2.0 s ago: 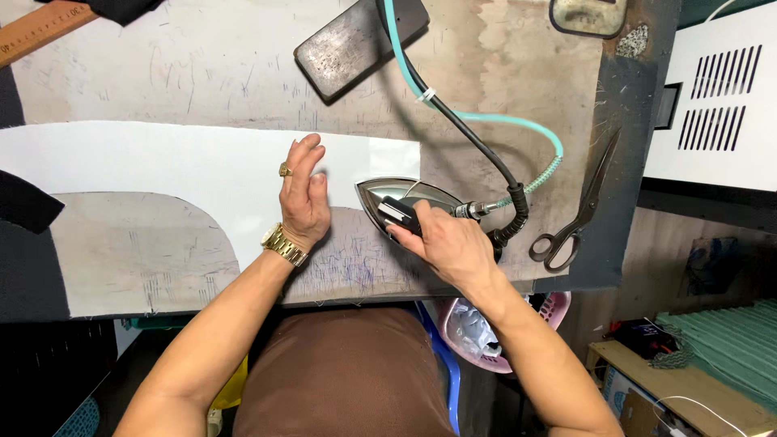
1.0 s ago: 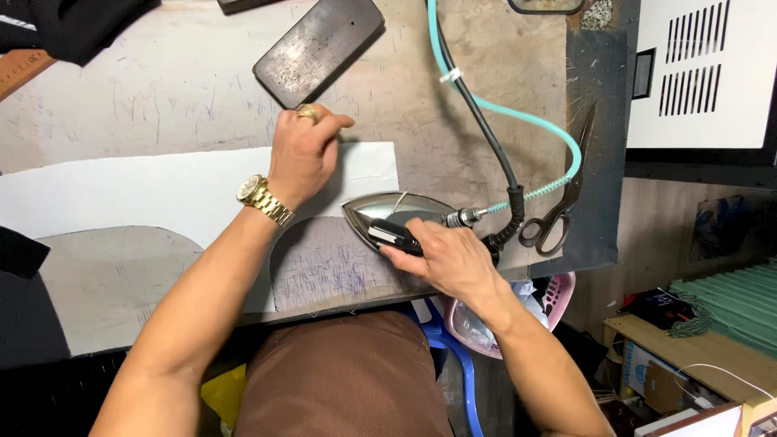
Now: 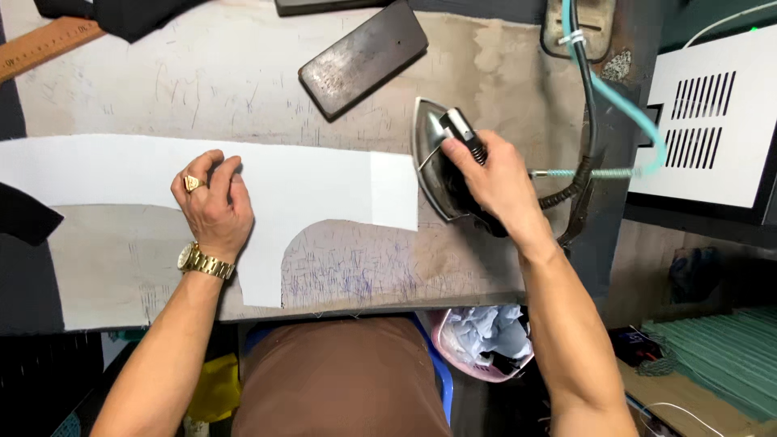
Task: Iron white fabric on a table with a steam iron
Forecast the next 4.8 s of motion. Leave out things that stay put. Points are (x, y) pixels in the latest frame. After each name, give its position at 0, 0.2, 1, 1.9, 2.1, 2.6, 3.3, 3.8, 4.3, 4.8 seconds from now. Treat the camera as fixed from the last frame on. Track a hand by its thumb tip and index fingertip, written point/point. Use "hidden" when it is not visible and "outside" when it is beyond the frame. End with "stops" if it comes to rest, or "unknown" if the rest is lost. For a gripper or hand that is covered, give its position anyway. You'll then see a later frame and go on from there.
steam iron: (455, 164) (388, 194) (387, 173) (391, 184) (394, 185) stops
dark rectangular metal weight: (363, 59) (363, 59) (314, 70) (221, 204) stops
left hand: (234, 173)/(240, 163) (231, 180)/(236, 167) (315, 119)/(302, 67) (239, 234)/(217, 219) stops
right hand: (439, 145)/(459, 152) (363, 207)/(400, 197) (363, 186)/(407, 174) (360, 183)/(399, 171) (361, 183)/(396, 171) (363, 184)/(396, 172) (362, 180)/(399, 168) stops

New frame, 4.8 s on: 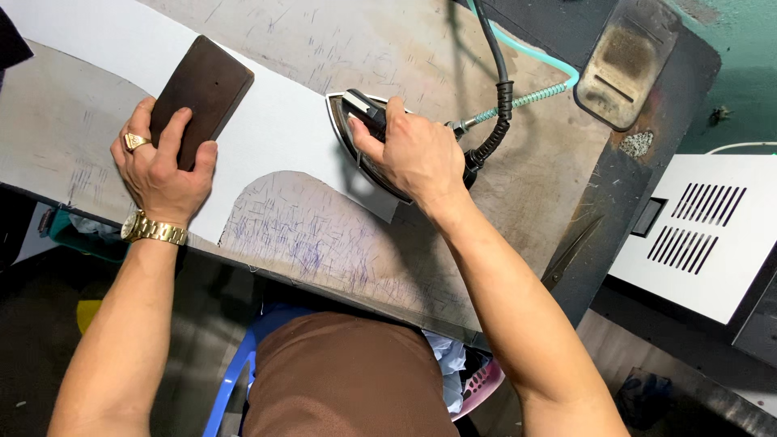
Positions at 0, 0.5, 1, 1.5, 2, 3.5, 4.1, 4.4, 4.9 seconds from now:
steam iron: (388, 144) (386, 142) (391, 136) (439, 131) (498, 193) (364, 170) stops
dark rectangular metal weight: (200, 101) (200, 101) (200, 100) (312, 110) (388, 144) (206, 60) stops
left hand: (208, 140)/(188, 112) (207, 139)/(187, 111) (215, 140)/(191, 110) (302, 147)/(300, 112) (368, 167)/(391, 148) (202, 96)/(189, 66) stops
right hand: (353, 123)/(397, 130) (351, 121)/(398, 129) (353, 124)/(396, 132) (419, 99)/(456, 132) (506, 168)/(500, 207) (316, 196)/(369, 192) stops

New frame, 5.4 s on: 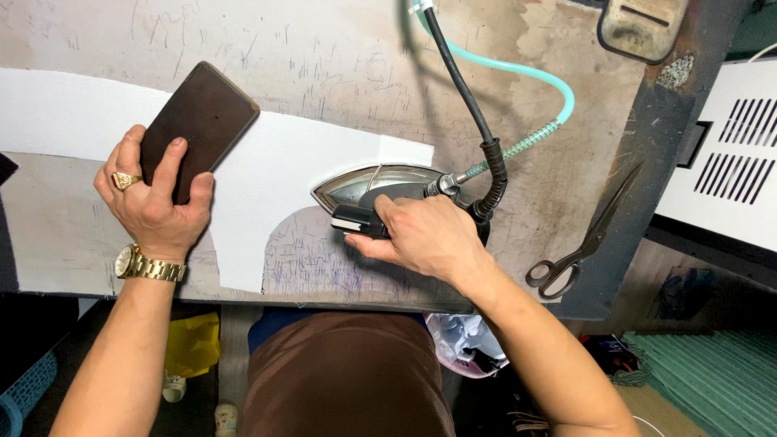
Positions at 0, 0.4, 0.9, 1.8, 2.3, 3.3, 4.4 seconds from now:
steam iron: (391, 202) (392, 206) (401, 228) (476, 308) (367, 231) (687, 112) (685, 19)
dark rectangular metal weight: (198, 130) (198, 132) (202, 136) (367, 163) (212, 131) (445, 210) outside
white fabric piece: (245, 170) (245, 170) (245, 170) (245, 170) (245, 170) (245, 170) (178, 177)
left hand: (204, 169)/(182, 142) (205, 168)/(183, 143) (214, 173)/(183, 142) (354, 192)/(351, 163) (232, 169)/(208, 139) (430, 248)/(427, 221) outside
right hand: (349, 243)/(397, 223) (350, 243)/(397, 222) (350, 258)/(395, 235) (440, 313)/(456, 302) (333, 192)/(370, 200) (674, 66)/(670, 106) (291, 148)/(296, 128)

